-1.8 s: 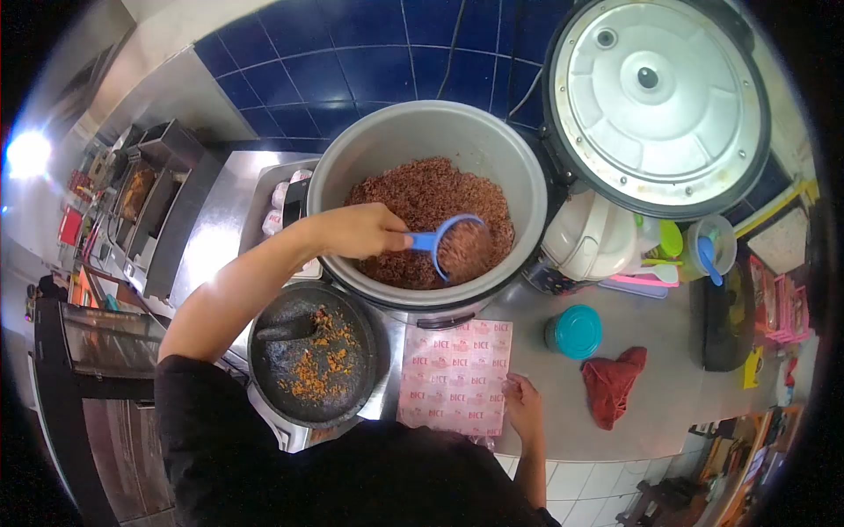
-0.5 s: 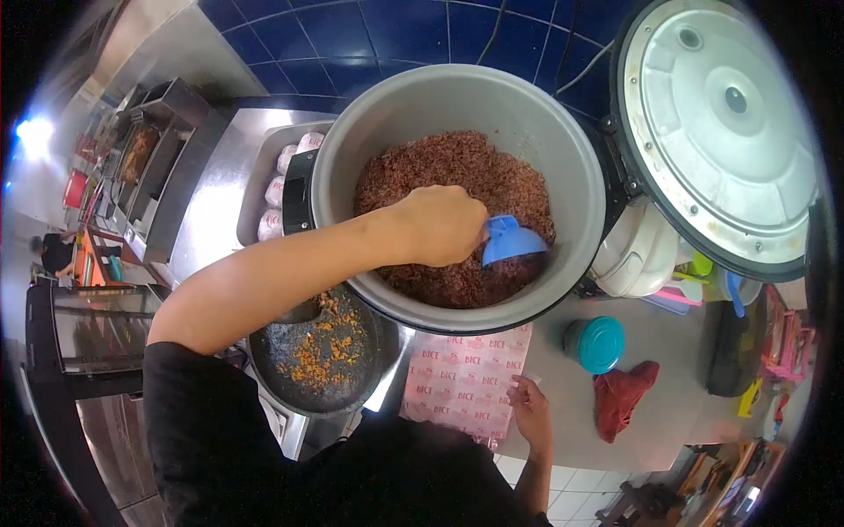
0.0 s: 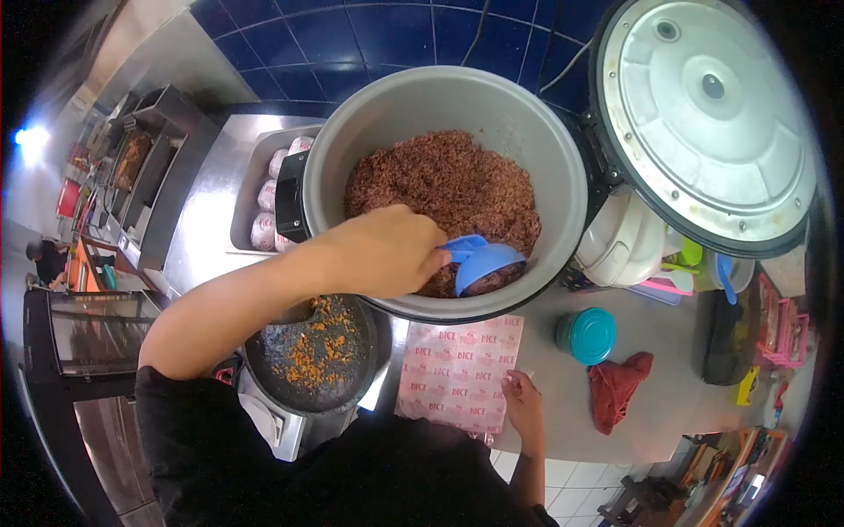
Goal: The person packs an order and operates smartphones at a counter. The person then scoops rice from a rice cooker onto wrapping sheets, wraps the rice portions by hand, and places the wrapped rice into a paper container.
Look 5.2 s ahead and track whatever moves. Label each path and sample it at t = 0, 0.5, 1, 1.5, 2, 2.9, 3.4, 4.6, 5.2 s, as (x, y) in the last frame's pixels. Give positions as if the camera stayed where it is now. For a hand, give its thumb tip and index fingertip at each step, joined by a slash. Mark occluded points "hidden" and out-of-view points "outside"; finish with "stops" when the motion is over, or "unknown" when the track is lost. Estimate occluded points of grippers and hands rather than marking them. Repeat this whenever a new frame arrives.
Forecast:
blue plastic rice scoop: (480, 261) (409, 211) (440, 382) (434, 361) (429, 349) (429, 336) (447, 364) (421, 130) (439, 194)
molded portion of red rice: (493, 278) (441, 237) (458, 396) (459, 387) (467, 380) (466, 374) hidden (465, 372) (465, 372)
left hand: (444, 255)/(429, 260) (354, 242)/(347, 273) (422, 422)/(424, 431) (425, 400)/(415, 411) (439, 404)/(425, 403) (444, 387)/(434, 375) (456, 429)/(454, 404) (414, 344)/(401, 299) (430, 423)/(434, 413)
right hand: (505, 384)/(509, 373) (494, 390)/(505, 393) (512, 399)/(523, 394) (506, 408)/(511, 399) (501, 410)/(506, 399) (502, 405)/(505, 396) (507, 401)/(509, 395) (452, 431)/(453, 420) (459, 424)/(461, 420)

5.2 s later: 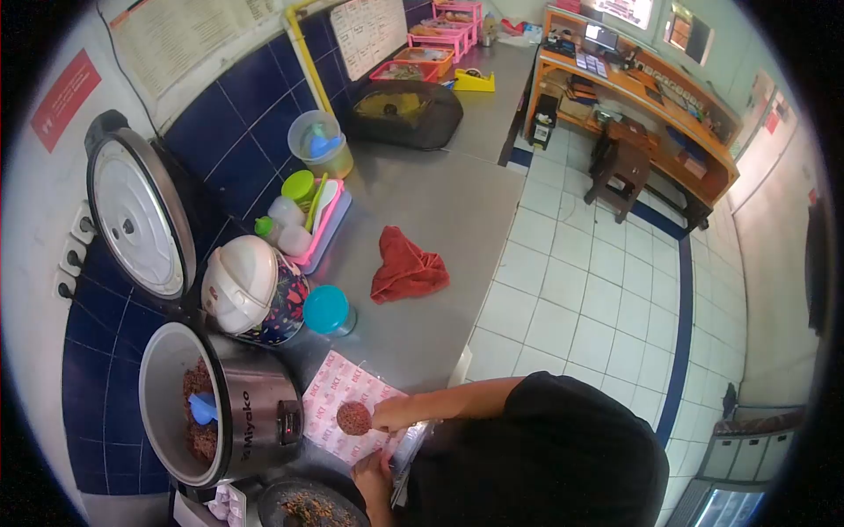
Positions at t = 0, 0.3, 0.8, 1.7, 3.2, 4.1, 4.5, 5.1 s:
pink printed rice wrapping sheet: (353, 411) (352, 411) (351, 411) (350, 411) (353, 421) (353, 428) (361, 434) (370, 432)
left hand: (387, 456)/(379, 451) (373, 456)/(368, 449) (368, 456)/(365, 450) (367, 465)/(358, 458) (354, 409)/(318, 408) (344, 433)/(343, 429) (365, 443)/(361, 436) (367, 457)/(359, 450)
right hand: (392, 433)/(389, 430) (385, 438)/(378, 429) (382, 433)/(380, 432) (396, 425)/(387, 421) (392, 403)/(402, 400) (383, 446)/(373, 442) (378, 409)/(361, 404) (392, 412)/(380, 413)

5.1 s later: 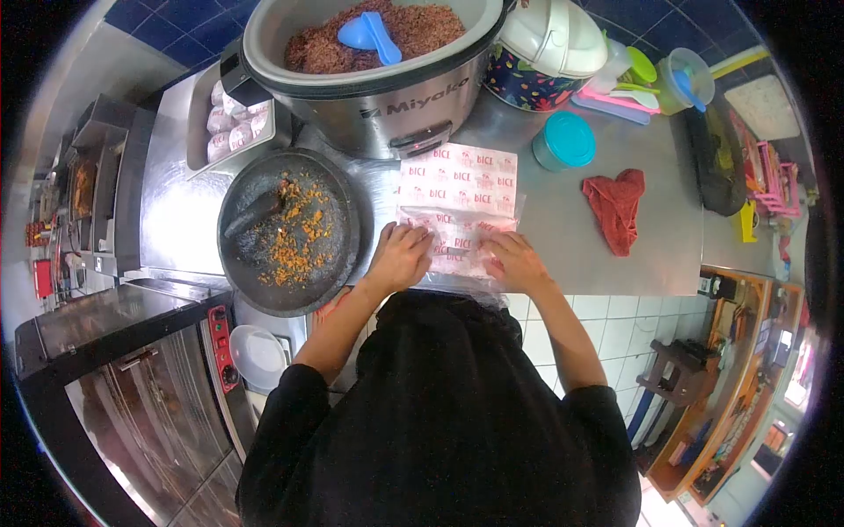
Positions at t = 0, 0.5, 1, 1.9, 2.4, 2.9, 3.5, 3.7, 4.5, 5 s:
pink printed rice wrapping sheet: (456, 241) (456, 231) (458, 235) (468, 241) (424, 243) (243, 147) (245, 118) (224, 124) hidden hidden
left hand: (425, 253)/(431, 240) (428, 229)/(428, 221) (433, 246)/(438, 227) (449, 259)/(460, 240) (411, 259)/(410, 240) (239, 136)/(225, 150) (261, 100)/(245, 113) (230, 115)/(230, 118) (691, 300)/(696, 281) (701, 249)/(692, 239)
right hand: (495, 258)/(487, 246) (488, 235)/(486, 227) (484, 244)/(484, 227) (480, 215)/(462, 208) (437, 199)/(408, 218) (348, 177)/(357, 158) (492, 232)/(497, 220) (534, 264)/(528, 253) (658, 412)/(654, 404) (610, 428)/(604, 431)

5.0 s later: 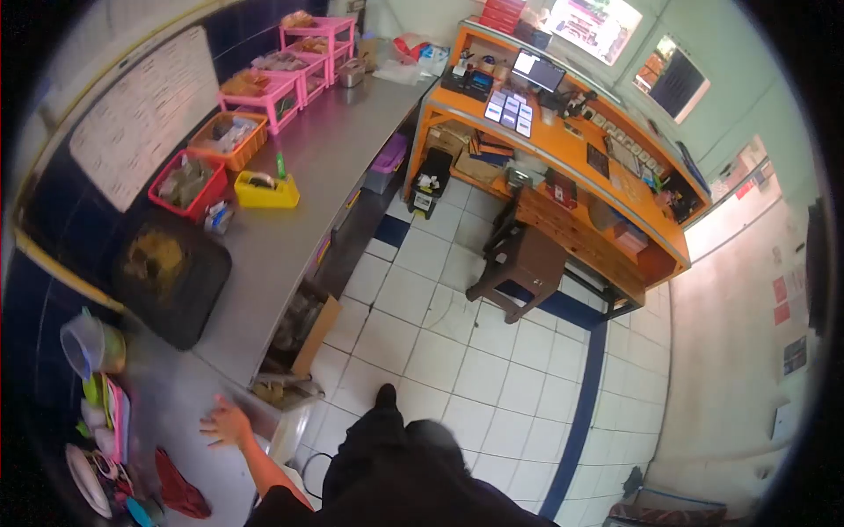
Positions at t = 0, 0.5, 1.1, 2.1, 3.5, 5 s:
left hand: (221, 398)/(209, 412) (257, 289)/(243, 306) (356, 118)/(340, 125) (404, 88)/(391, 80) (414, 88)/(396, 83) (401, 112)/(381, 115)
right hand: (478, 495)/(483, 495) (503, 332)/(506, 337) (513, 135)/(515, 136) (534, 127)/(547, 130) (543, 125)/(550, 124) (515, 120)/(516, 119)

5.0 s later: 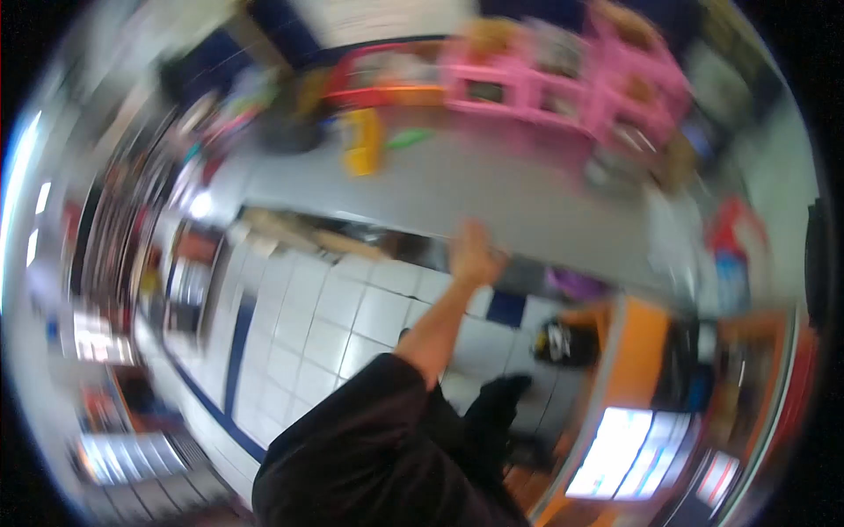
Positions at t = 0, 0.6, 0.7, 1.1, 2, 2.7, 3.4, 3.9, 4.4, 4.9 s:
left hand: (509, 247)/(479, 215) (257, 337)/(261, 328) (200, 313)/(206, 310) (221, 430)/(228, 432) (122, 324)/(125, 326) (159, 379)/(162, 377) (140, 396)/(143, 395) (99, 332)/(101, 330) (96, 324)/(98, 320) (108, 313)/(110, 314)
right hand: (596, 469)/(606, 470) (345, 283)/(355, 272) (239, 240)/(246, 227) (205, 215)/(212, 199) (173, 268)/(175, 264) (102, 307)/(103, 306) (103, 307)/(105, 304) (100, 325)/(103, 324) (112, 318)/(109, 315) (112, 317)/(109, 313)

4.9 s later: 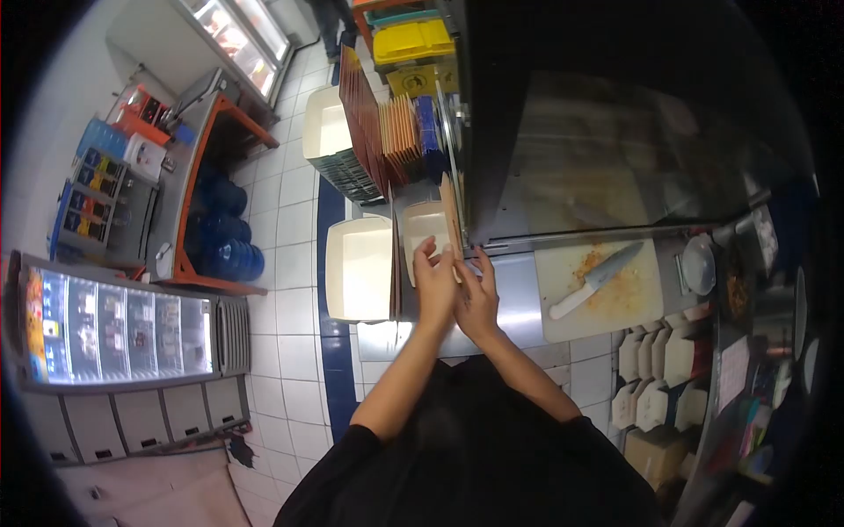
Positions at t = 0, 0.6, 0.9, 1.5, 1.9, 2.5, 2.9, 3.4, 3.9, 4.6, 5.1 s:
blue plastic rice scoop: hidden hidden hidden hidden hidden (786, 313) (786, 313) (785, 311) (785, 284) (774, 317) (778, 308)
red and white paper takeaway box: (430, 240) (433, 246) (428, 266) (645, 391) (700, 450) (716, 446) (714, 446) (744, 426) stops
left hand: (448, 248)/(437, 238) (456, 267)/(456, 263) (440, 293)/(442, 294) (633, 416)/(636, 393) (711, 452)/(708, 442) (781, 273)/(778, 273) (773, 255)/(766, 249) (801, 330)/(799, 327) (801, 295)/(802, 291) (798, 315)/(795, 310) (797, 307)/(797, 305)
right hand: (451, 283)/(456, 259) (467, 291)/(474, 280) (466, 307)/(481, 278) (624, 440)/(654, 412) (691, 472)/(688, 466) (712, 453)/(700, 454) (715, 453)/(703, 450) (755, 408)/(751, 410) (770, 391)/(770, 390) (782, 373)/(781, 373) (776, 375)/(776, 374)

